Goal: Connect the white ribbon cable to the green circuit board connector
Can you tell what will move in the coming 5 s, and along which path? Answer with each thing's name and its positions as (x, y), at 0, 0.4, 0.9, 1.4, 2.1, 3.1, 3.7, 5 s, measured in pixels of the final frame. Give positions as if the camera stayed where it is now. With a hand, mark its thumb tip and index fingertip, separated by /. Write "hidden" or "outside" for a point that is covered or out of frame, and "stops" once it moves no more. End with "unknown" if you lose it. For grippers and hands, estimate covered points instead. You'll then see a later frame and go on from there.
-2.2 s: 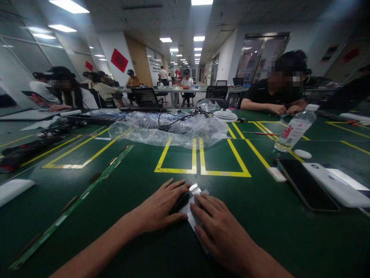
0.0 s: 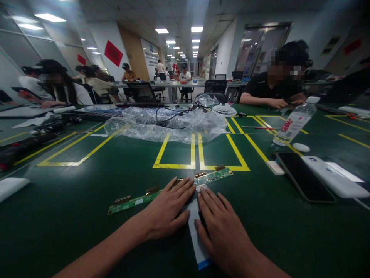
long green circuit board: (171, 192) (176, 192) (177, 191) (175, 191) (165, 191) (93, 178) (89, 179) (89, 180)
white ribbon cable with blue tip: (196, 228) (195, 229) (195, 228) (196, 226) (193, 217) (129, 166) hidden (202, 223)
left hand: (190, 213)/(200, 186) (190, 215)/(202, 188) (188, 216)/(203, 188) (192, 212)/(201, 188) (182, 197)/(186, 182) (125, 166)/(115, 163) unknown
right hand: (195, 219)/(195, 195) (195, 222)/(196, 197) (196, 223)/(196, 195) (197, 220)/(195, 194) (205, 209)/(200, 187) (206, 213)/(200, 191) stops

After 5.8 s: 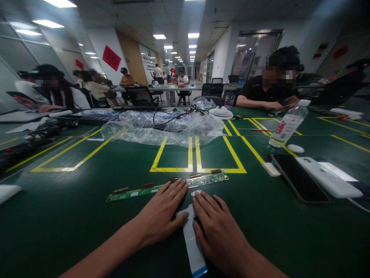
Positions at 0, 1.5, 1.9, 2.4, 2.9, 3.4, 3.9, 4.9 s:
right hand: (195, 221)/(189, 200) (193, 221)/(189, 197) (193, 220)/(189, 196) (191, 219)/(189, 196) (193, 214)/(189, 195) (196, 217)/(191, 197) (194, 218)/(191, 197) (201, 211)/(192, 194)

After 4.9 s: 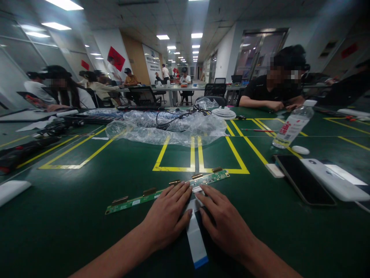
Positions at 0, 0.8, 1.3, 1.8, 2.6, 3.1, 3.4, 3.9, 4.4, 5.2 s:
long green circuit board: (169, 192) (93, 186) (87, 187) (87, 187) (91, 185) (95, 183) (117, 179) (145, 178) (146, 178) (177, 183)
white ribbon cable with blue tip: (194, 229) (130, 170) (153, 180) (188, 224) (188, 224) (188, 223) (188, 223) (188, 223) (188, 223) (188, 228)
left hand: (192, 211)/(194, 188) (127, 169)/(116, 167) (150, 177)/(147, 164) (187, 210)/(192, 186) (126, 166)/(118, 168) (128, 167)/(123, 169) (141, 171)/(141, 164) (163, 182)/(168, 170) (166, 186)/(163, 170) (187, 209)/(190, 185)
right hand: (203, 211)/(194, 194) (207, 209)/(199, 196) (208, 207)/(200, 196) (197, 223)/(189, 202) (201, 224)/(193, 199) (201, 224)/(193, 199) (202, 224)/(193, 200) (202, 224)/(193, 200) (201, 224)/(193, 199) (198, 223)/(190, 201)

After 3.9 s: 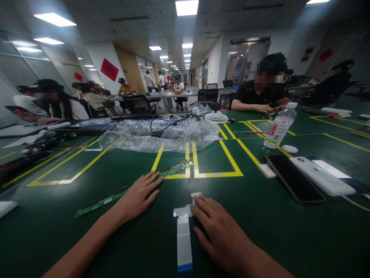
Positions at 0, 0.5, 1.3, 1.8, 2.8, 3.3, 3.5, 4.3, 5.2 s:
long green circuit board: (138, 188) (139, 187) (170, 191) (171, 191) (171, 192) (170, 194) stops
left hand: (158, 191)/(163, 177) (161, 194)/(158, 178) (183, 217)/(185, 191) (184, 220)/(188, 193) (186, 222)/(189, 194) (186, 226)/(188, 194) (185, 226)/(188, 193) (187, 219)/(189, 193) unknown
right hand: (198, 231)/(189, 206) (197, 231)/(189, 206) (194, 230)/(186, 208) (194, 231)/(186, 207) (191, 229)/(185, 205) (192, 228)/(186, 203) (193, 226)/(186, 202) (194, 226)/(186, 203) (200, 219)/(191, 203)

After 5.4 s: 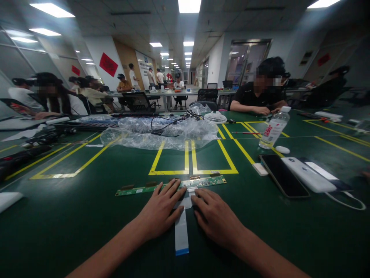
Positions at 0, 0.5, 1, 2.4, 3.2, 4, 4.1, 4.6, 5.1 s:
long green circuit board: (171, 187) (170, 188) (167, 187) (172, 187) (80, 198) (77, 197) (77, 197) (77, 197) hidden
white ribbon cable with blue tip: (182, 221) (181, 219) (183, 221) (181, 220) (116, 191) (179, 219) (185, 221) stops
left hand: (184, 207)/(187, 186) (184, 207)/(188, 187) (184, 207)/(188, 187) (183, 205)/(186, 188) (107, 189)/(97, 183) (179, 203)/(185, 186) (185, 204)/(191, 187) (187, 203)/(191, 187) unknown
right hand: (197, 212)/(190, 197) (198, 214)/(189, 198) (199, 215)/(190, 199) (200, 212)/(191, 199) (200, 208)/(193, 199) (200, 208)/(192, 198) (200, 208)/(192, 197) (195, 219)/(188, 199) (196, 221)/(187, 201)

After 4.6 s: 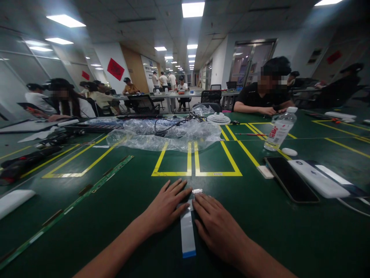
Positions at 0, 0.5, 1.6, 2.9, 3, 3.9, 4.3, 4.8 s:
long green circuit board: (86, 195) hidden (136, 185) hidden hidden (173, 190) stops
right hand: (197, 221)/(190, 201) (198, 223)/(189, 203) (198, 224)/(190, 203) (194, 226)/(185, 207) (193, 226)/(185, 207) (190, 228)/(185, 204) (191, 228)/(185, 203) (191, 224)/(185, 204)

